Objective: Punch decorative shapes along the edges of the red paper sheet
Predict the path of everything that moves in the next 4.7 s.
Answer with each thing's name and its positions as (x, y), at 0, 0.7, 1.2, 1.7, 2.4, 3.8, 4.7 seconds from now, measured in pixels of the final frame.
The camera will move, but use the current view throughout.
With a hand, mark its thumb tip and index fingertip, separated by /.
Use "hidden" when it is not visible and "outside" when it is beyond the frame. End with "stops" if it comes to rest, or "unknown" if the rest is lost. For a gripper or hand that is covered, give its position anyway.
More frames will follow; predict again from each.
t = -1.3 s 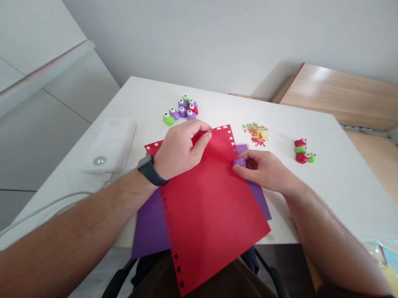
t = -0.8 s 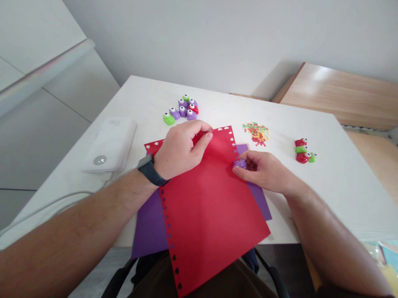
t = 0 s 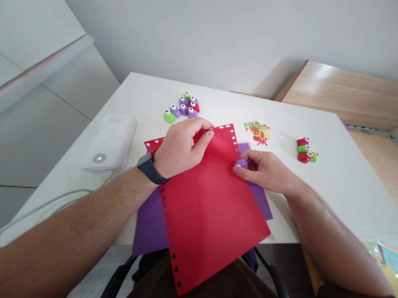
purple craft punch: (241, 165) (242, 164) (243, 162) (254, 149) (266, 139) (264, 138) (279, 136)
right hand: (234, 169)/(241, 171) (234, 169)/(243, 173) (234, 166)/(240, 168) (247, 152)/(248, 154) (265, 133)/(265, 144) (262, 143)/(263, 135) (276, 140)/(276, 137)

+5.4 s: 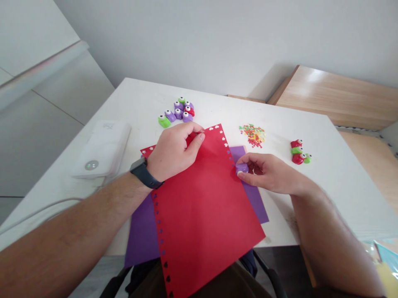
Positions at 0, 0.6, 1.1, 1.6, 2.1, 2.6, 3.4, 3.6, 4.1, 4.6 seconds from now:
red paper sheet: (199, 198) (199, 197) (200, 196) (202, 192) (196, 198) (193, 198) (189, 202) (192, 198) (192, 196) (192, 195)
purple craft punch: (242, 169) (242, 169) (242, 167) (240, 169) (236, 173) stops
left hand: (204, 136)/(204, 136) (202, 135)/(203, 135) (203, 135)/(203, 134) (202, 133)/(202, 132) (203, 135)/(204, 133) (204, 135)/(204, 129) (199, 138)/(197, 140) (200, 134)/(199, 137) (200, 133)/(199, 135) (199, 131)/(197, 132)
right hand: (238, 175)/(238, 171) (237, 175)/(237, 173) (237, 173)/(236, 170) (235, 175)/(235, 173) (233, 179)/(230, 176) (232, 180)/(229, 177) (230, 181)/(229, 177) stops

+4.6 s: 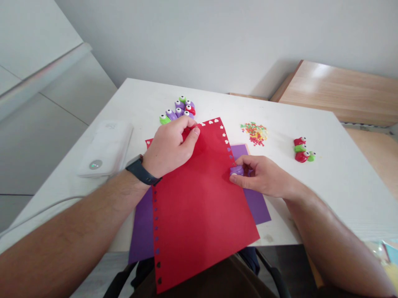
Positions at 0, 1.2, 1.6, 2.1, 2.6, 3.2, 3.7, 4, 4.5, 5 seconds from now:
purple craft punch: (236, 171) (237, 170) (237, 170) (237, 169) (244, 157) (266, 139) (270, 140) (269, 141) (267, 146) (247, 155)
right hand: (230, 178)/(232, 177) (230, 175)/(232, 175) (229, 175)/(232, 175) (229, 174)/(232, 175) (238, 159)/(238, 158) (263, 134)/(259, 136) (268, 131)/(265, 140) (267, 133)/(261, 137) (262, 138)/(257, 137) (242, 160)/(239, 153)

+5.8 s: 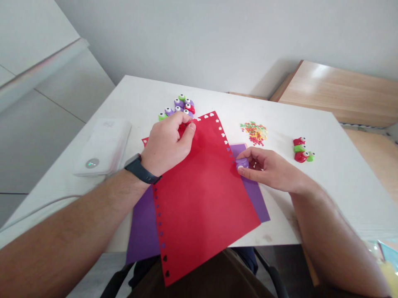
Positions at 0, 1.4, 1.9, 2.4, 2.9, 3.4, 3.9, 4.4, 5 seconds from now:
purple craft punch: (243, 164) (242, 158) (243, 155) (243, 155) (242, 156) (241, 158) (240, 160) (239, 165) (239, 168)
right hand: (238, 169)/(238, 164) (238, 164)/(237, 157) (238, 161)/(238, 154) (238, 161)/(238, 154) (238, 162)/(237, 155) (237, 163)/(237, 157) (235, 166)/(236, 159) (235, 171)/(236, 167) (234, 173)/(231, 170)

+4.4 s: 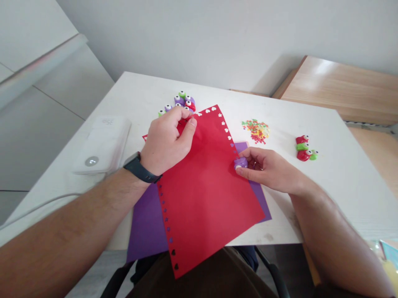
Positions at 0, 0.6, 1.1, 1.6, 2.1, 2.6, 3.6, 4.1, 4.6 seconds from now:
red paper sheet: (200, 178) (196, 179) (204, 165) (204, 149) (198, 150) stops
purple craft punch: (241, 164) (241, 166) (246, 156) (252, 150) (247, 152) stops
left hand: (195, 121)/(194, 121) (195, 122)/(194, 121) (190, 114)/(175, 90) (181, 121)/(178, 108) (185, 124)/(183, 115) stops
right hand: (236, 170)/(238, 166) (235, 172)/(232, 168) (240, 160)/(237, 158) (246, 151)/(243, 150) (243, 155)/(240, 149) (243, 156)/(242, 153) (241, 157)/(241, 155) stops

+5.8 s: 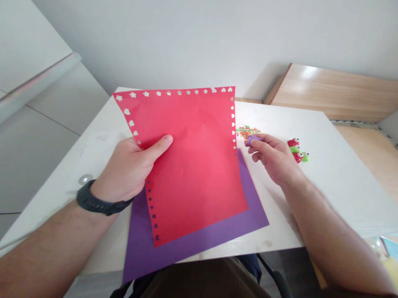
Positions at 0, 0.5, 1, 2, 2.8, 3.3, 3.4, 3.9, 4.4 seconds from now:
purple craft punch: (253, 140) (259, 140) (245, 149) (237, 158) stops
right hand: (250, 141)/(248, 140) (261, 137)/(255, 138) (244, 152)/(240, 147) (235, 163)/(232, 157) (233, 165)/(231, 159) stops

